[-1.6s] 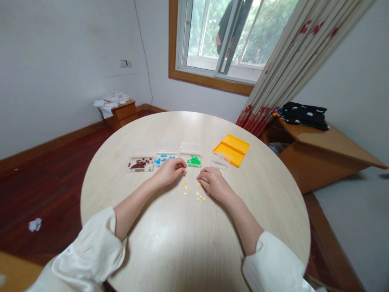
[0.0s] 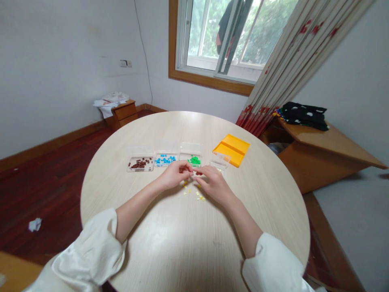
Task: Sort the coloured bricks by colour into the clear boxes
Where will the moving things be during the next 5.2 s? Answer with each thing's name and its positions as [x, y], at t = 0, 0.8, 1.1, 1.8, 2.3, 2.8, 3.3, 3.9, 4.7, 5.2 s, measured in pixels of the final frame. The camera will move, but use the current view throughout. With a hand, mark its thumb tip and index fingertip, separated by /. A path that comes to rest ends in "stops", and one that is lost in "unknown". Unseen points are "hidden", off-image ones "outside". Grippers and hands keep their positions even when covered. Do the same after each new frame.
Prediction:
left hand: [193, 176]/[192, 175] [185, 186]/[188, 185] [184, 187]/[188, 189] [181, 174]/[183, 175] [185, 173]/[188, 175] [190, 174]/[182, 181] [191, 173]/[180, 179] [190, 172]/[179, 179] [189, 176]/[187, 180] [188, 176]/[191, 178]
right hand: [194, 177]/[191, 172] [222, 167]/[220, 168] [217, 168]/[215, 171] [185, 196]/[182, 193] [197, 176]/[196, 178] [221, 165]/[220, 169] [204, 184]/[201, 186] [198, 194]/[195, 196] [215, 171]/[210, 170] [219, 167]/[214, 166]

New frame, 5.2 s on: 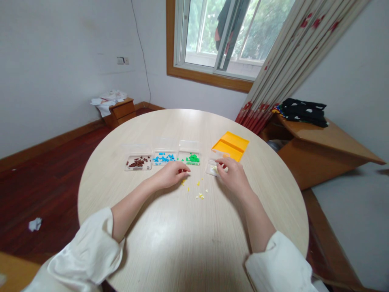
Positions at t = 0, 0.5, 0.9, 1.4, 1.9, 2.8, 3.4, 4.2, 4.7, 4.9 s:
left hand: [188, 174]/[191, 176] [194, 173]/[191, 182] [194, 177]/[192, 184] [196, 201]/[199, 198] [193, 188]/[195, 190] [192, 186]/[192, 188] stops
right hand: [218, 165]/[213, 163] [192, 176]/[190, 175] [203, 169]/[200, 169] [222, 165]/[220, 165] [204, 182]/[203, 186] [203, 187]/[203, 192] [219, 166]/[216, 167] [209, 193]/[204, 192] [217, 168]/[213, 170] [219, 166]/[214, 167]

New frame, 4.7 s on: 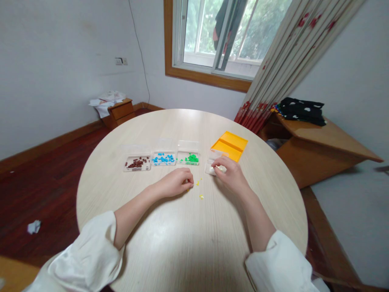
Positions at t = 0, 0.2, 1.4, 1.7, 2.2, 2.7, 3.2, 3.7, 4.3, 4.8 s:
left hand: [193, 184]/[192, 188] [193, 183]/[192, 188] [194, 172]/[197, 176] [193, 173]/[194, 178] [187, 169]/[189, 171] [186, 169]/[189, 172] [186, 170]/[188, 172] [186, 169]/[188, 172] [185, 167]/[186, 171] [153, 142]/[157, 139]
right hand: [216, 167]/[212, 169] [218, 166]/[213, 166] [201, 173]/[197, 176] [217, 165]/[213, 166] [204, 196]/[207, 197] [207, 196]/[205, 199] [206, 196]/[204, 200] [220, 163]/[217, 164] [214, 173]/[220, 148] [214, 172]/[219, 150]

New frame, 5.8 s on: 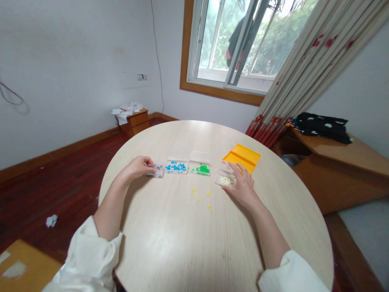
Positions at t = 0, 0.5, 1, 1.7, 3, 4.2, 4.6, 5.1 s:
clear box of blue bricks: [176, 167] [176, 167] [177, 166] [178, 167] [154, 160] stops
clear box of green bricks: [199, 168] [199, 168] [199, 168] [199, 168] [199, 168] [197, 163] [192, 162] [190, 161]
left hand: [157, 170]/[153, 169] [157, 169]/[152, 167] [179, 168]/[178, 145] [176, 171]/[178, 173] [159, 161]/[160, 147] [190, 168]/[195, 166] [185, 166]/[191, 162] [185, 166]/[189, 163]
right hand: [224, 183]/[229, 164] [223, 184]/[228, 164] [224, 184]/[228, 164] [223, 183]/[227, 164] [222, 184]/[226, 164] [223, 183]/[225, 163] [222, 184]/[220, 178] [222, 185]/[220, 180]

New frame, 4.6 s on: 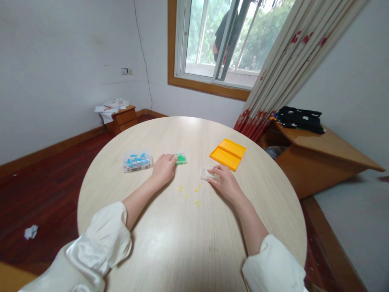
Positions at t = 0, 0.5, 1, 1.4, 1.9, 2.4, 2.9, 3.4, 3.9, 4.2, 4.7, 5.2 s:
clear box of green bricks: [177, 159] [175, 158] [166, 158] stops
small clear box of white bricks: [210, 174] [209, 174] [197, 171] [190, 164] [186, 162] stops
yellow hinged plastic box: [228, 154] [228, 154] [228, 154] [228, 154] [228, 154] [228, 154] [228, 154] [227, 154] [227, 158] [218, 165] [210, 171] [210, 171]
left hand: [173, 164]/[178, 160] [172, 163]/[176, 160] [187, 172]/[191, 167] [183, 171]/[188, 166] [183, 175]/[186, 175] [180, 190]/[185, 190] [181, 187]/[184, 190] [182, 188]/[183, 190] [182, 187]/[183, 189] [182, 187]/[183, 190] [182, 185]/[182, 187] [181, 178]/[182, 179]
right hand: [209, 179]/[207, 173] [210, 179]/[207, 175] [202, 175]/[197, 171] [210, 174]/[204, 173] [197, 191]/[191, 192] [199, 187]/[197, 191] [225, 164]/[224, 165] [239, 163]/[237, 159] [224, 171]/[219, 167] [219, 182]/[211, 181] [190, 194]/[185, 193] [195, 184]/[192, 187]

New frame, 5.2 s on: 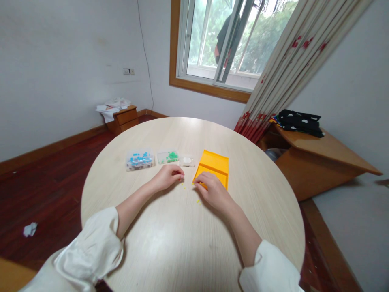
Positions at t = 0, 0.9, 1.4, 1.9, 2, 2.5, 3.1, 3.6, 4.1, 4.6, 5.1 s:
left hand: [183, 177]/[184, 179] [182, 176]/[182, 178] [182, 177]/[183, 178] [183, 178]/[183, 179] [184, 178]/[184, 179] [192, 182]/[191, 181] [192, 180]/[189, 178] [192, 180]/[189, 178] [193, 182]/[192, 179] [193, 179]/[191, 179] [191, 177]/[189, 178]
right hand: [196, 184]/[193, 186] [185, 190]/[179, 192] [186, 191]/[185, 195] [209, 173]/[205, 174] [208, 174]/[204, 173] [189, 183]/[187, 180] [204, 174]/[202, 176] [197, 179]/[195, 178] [189, 183]/[189, 184] [209, 175]/[207, 177] [208, 180]/[205, 179]

